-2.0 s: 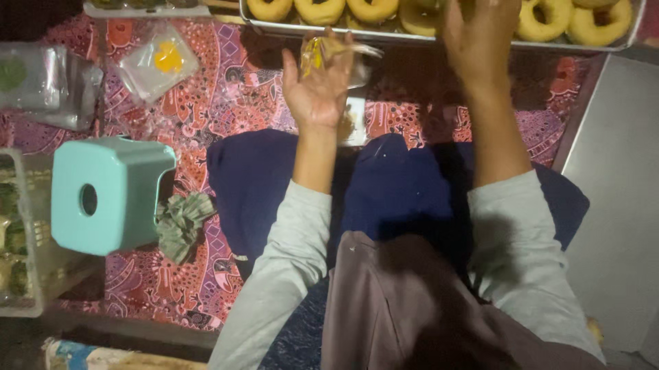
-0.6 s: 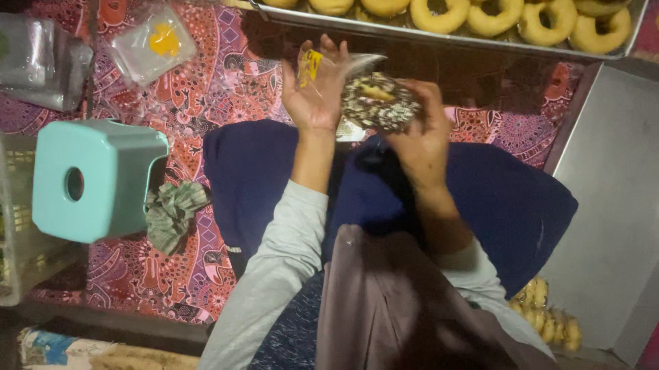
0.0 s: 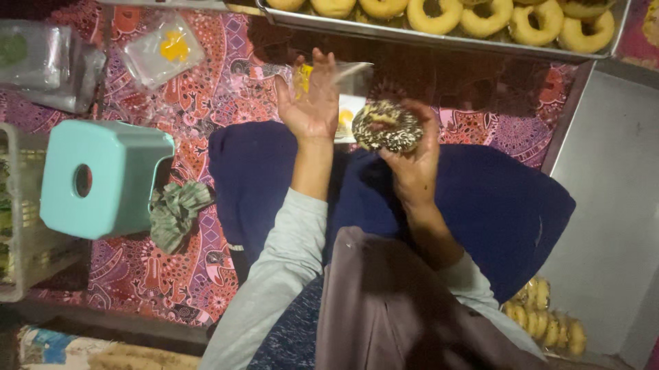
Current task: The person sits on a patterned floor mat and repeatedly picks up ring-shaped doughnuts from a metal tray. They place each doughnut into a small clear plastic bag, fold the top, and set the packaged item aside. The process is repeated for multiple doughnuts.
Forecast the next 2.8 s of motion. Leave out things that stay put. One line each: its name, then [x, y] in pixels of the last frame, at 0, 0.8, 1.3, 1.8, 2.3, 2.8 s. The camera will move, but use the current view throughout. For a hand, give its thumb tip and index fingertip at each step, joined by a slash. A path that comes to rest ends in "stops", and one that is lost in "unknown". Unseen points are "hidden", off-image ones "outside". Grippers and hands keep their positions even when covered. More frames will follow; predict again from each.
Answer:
ring doughnut with chocolate sprinkles: [387, 127] [338, 110] [272, 195] [283, 191] [287, 205] [270, 183]
clear plastic bag with yellow logo: [324, 82] [332, 104] [276, 187] [280, 188] [286, 195] [268, 184]
left hand: [275, 73]/[300, 56] [367, 178]/[340, 129] [251, 184]/[254, 182] [262, 188]/[263, 181] [234, 190]/[242, 180] [242, 194]/[247, 200]
right hand: [371, 143]/[398, 99] [353, 144]/[355, 101] [280, 190]/[277, 182] [276, 169]/[261, 148] [298, 191]/[287, 181] [281, 170]/[292, 169]

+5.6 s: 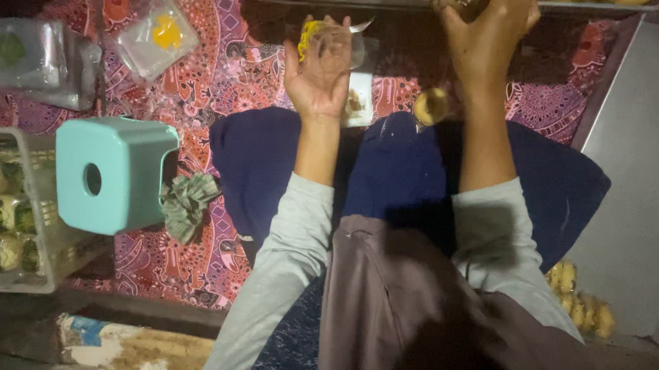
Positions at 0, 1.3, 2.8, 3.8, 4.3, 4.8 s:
ring doughnut with chocolate sprinkles: hidden [272, 197] [283, 144] [432, 99] stops
clear plastic bag with yellow logo: [332, 43] [274, 182] [284, 144] [431, 101] stops
clear plastic bag with yellow logo: hidden hidden hidden [363, 68] [376, 20] outside
left hand: [282, 40]/[308, 19] [256, 170]/[263, 162] [274, 152]/[274, 160] [349, 68]/[338, 42] [367, 8]/outside outside

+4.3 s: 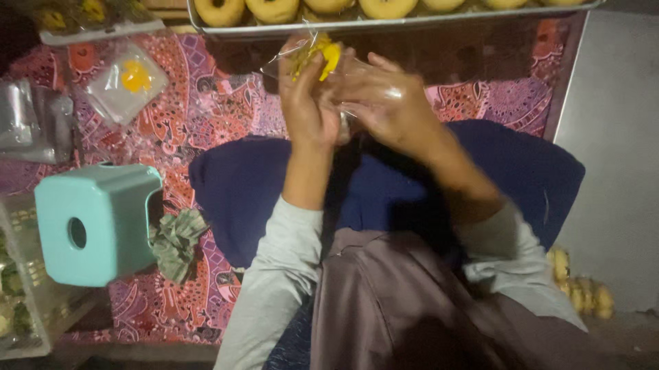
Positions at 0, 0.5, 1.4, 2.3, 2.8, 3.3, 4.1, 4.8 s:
ring doughnut with chocolate sprinkles: hidden hidden [261, 87] [264, 187] [264, 227] [296, 227] [298, 235] [291, 220]
clear plastic bag with yellow logo: [327, 68] [287, 31] [272, 86] [249, 218] [260, 223] [294, 218] [292, 228] [284, 214]
left hand: [316, 59]/[292, 29] [243, 16]/outside [326, 150]/[313, 125] [248, 214]/[247, 203] [226, 215]/[223, 202] [263, 211]/[268, 209] [265, 226]/[267, 228] [246, 209]/[243, 201]

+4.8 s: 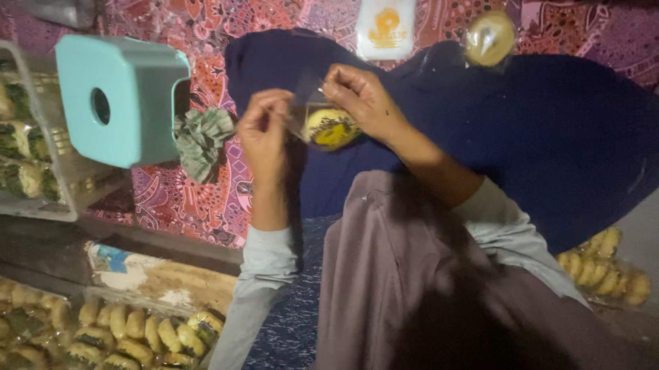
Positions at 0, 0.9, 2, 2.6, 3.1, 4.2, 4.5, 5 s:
ring doughnut with chocolate sprinkles: [489, 38] [489, 38] [579, 158] hidden hidden hidden hidden hidden
clear plastic bag with yellow logo: [488, 41] [488, 41] [575, 158] hidden hidden hidden hidden hidden
ring doughnut with chocolate sprinkles: [332, 127] [285, 61] [560, 143] hidden hidden hidden hidden hidden
clear plastic bag with yellow logo: [324, 118] [286, 69] [557, 142] hidden hidden hidden hidden hidden
left hand: [283, 102]/[281, 92] [262, 104]/[266, 108] [501, 143]/[509, 131] outside outside outside outside outside
right hand: [324, 89]/[329, 98] [327, 78]/[332, 79] [559, 129]/[600, 111] outside outside unknown

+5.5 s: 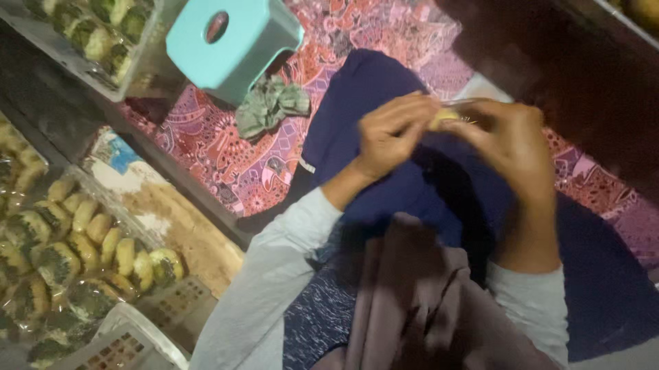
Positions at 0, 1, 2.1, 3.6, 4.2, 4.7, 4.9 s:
ring doughnut with chocolate sprinkles: [444, 117] [397, 132] [387, 142] [421, 120] [542, 139] [549, 155] [549, 155]
clear plastic bag with yellow logo: [446, 111] [396, 125] [383, 128] [415, 124] [535, 141] [543, 156] [543, 156]
clear plastic bag with yellow logo: hidden hidden hidden hidden [473, 107] [536, 91] [558, 90]
left hand: [426, 116]/[431, 109] [371, 115]/[376, 103] [356, 121]/[362, 122] [398, 122]/[396, 127] [470, 101]/[478, 93] [520, 70]/[529, 42] [529, 122]/[545, 112]
right hand: [450, 127]/[456, 107] [415, 149]/[420, 119] [436, 144]/[432, 136] [432, 126]/[439, 129] [548, 125]/[561, 131] [552, 107]/[555, 94] [547, 127]/[558, 98]

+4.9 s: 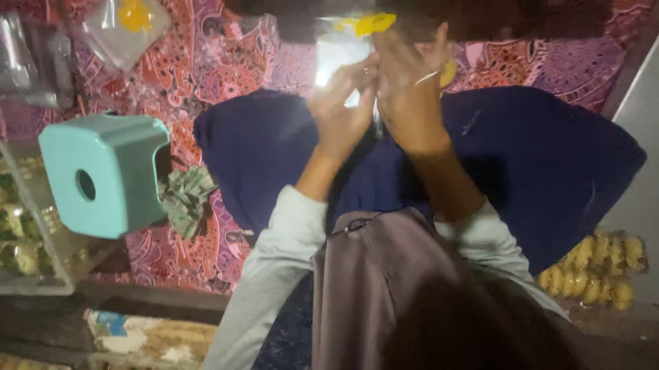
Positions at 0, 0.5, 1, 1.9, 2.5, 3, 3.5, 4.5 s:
ring doughnut with chocolate sprinkles: hidden hidden hidden [302, 69] [269, 195] [267, 173] [281, 169] [445, 65]
clear plastic bag with yellow logo: [366, 41] [332, 63] [305, 31] [300, 64] [268, 179] [262, 163] [276, 170] [441, 69]
left hand: [367, 86]/[368, 72] [314, 36]/[302, 19] [243, 21]/[279, 3] [361, 151]/[327, 101] [251, 171]/[252, 162] [246, 190]/[241, 178] [245, 172]/[252, 172] [387, 74]/[388, 67]
right hand: [385, 80]/[371, 49] [358, 77]/[352, 62] outside [339, 101]/[341, 56] [266, 191]/[260, 181] [290, 181]/[281, 150] [286, 146]/[279, 145] [455, 61]/[500, 43]

